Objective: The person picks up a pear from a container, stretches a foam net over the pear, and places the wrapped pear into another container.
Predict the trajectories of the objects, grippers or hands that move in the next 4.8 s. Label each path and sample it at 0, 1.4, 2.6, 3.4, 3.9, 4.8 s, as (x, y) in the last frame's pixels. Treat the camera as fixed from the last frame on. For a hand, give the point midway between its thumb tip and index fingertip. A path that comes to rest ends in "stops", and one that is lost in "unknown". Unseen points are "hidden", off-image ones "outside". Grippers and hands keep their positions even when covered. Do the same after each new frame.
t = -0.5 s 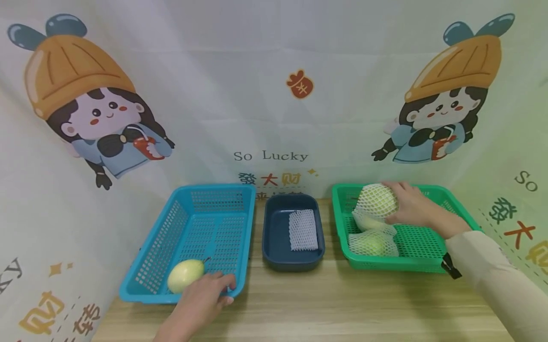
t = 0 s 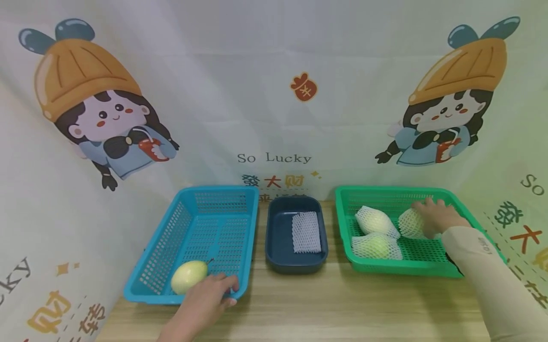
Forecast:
left hand: (233, 290) (233, 290) (233, 289) (228, 276) (206, 245) (203, 255)

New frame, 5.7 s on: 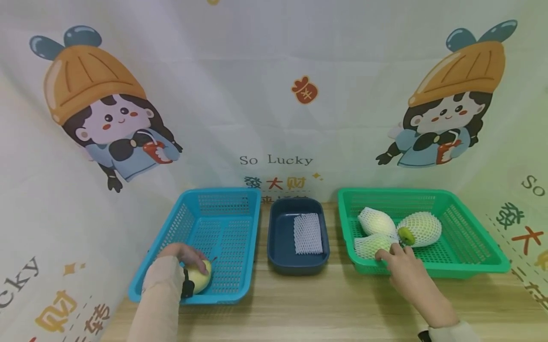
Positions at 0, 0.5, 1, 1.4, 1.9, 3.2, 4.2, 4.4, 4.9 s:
yellow pear: (195, 276) (198, 261) (221, 232) (260, 241) (293, 290) (299, 308) stops
left hand: (205, 261) (208, 245) (230, 218) (263, 227) (294, 272) (297, 291) stops
right hand: (370, 260) (369, 259) (370, 259) (370, 260) (369, 258) (354, 242) (294, 222) (293, 226) (292, 236)

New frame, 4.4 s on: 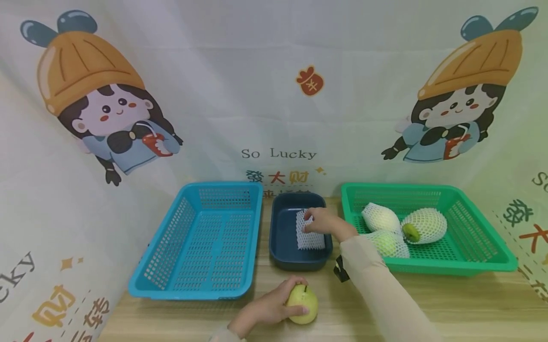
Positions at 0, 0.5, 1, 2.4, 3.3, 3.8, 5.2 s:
yellow pear: (301, 305) (301, 305) (302, 305) (301, 306) (312, 303) (317, 302) (319, 305)
white foam net sleeve: (310, 230) (311, 229) (308, 228) (316, 228) (349, 259) (350, 270) (327, 282)
left hand: (299, 288) (299, 288) (298, 289) (298, 288) (308, 286) (310, 285) (312, 282)
right hand: (296, 222) (295, 232) (292, 245) (315, 223) (351, 239) (348, 241) (315, 249)

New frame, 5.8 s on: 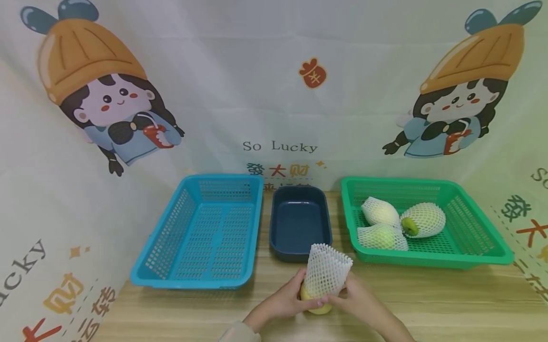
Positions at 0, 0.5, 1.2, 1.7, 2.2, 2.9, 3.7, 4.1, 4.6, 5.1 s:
white foam net sleeve: (326, 272) (325, 272) (323, 276) (319, 277) (317, 287) (317, 290) stops
left hand: (311, 277) (308, 274) (305, 277) (304, 278) (300, 282) (298, 287) (304, 281) stops
right hand: (313, 272) (312, 275) (310, 279) (308, 282) (312, 289) (315, 288) (314, 284) stops

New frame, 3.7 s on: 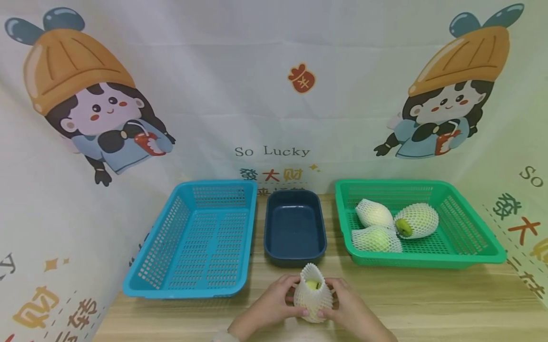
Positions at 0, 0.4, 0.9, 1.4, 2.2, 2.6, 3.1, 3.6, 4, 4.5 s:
yellow pear: (313, 301) (313, 301) (312, 301) (312, 301) (315, 296) (317, 291) (315, 295) stops
left hand: (299, 286) (299, 287) (299, 289) (298, 289) (299, 282) (284, 282) (281, 287) stops

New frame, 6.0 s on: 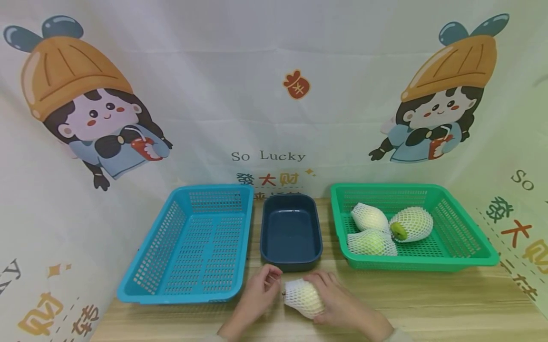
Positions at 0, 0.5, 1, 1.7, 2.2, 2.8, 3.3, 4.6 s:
yellow pear: (308, 299) (310, 299) (316, 294) (350, 257) (374, 233) (390, 221) (397, 218) (389, 224)
white foam net sleeve: (304, 297) (307, 297) (312, 293) (344, 255) (369, 232) (384, 220) (392, 217) (385, 222)
left hand: (274, 269) (280, 256) stops
right hand: (300, 289) (303, 290) (309, 284) (338, 249) (360, 226) (374, 217) (383, 214) (372, 219)

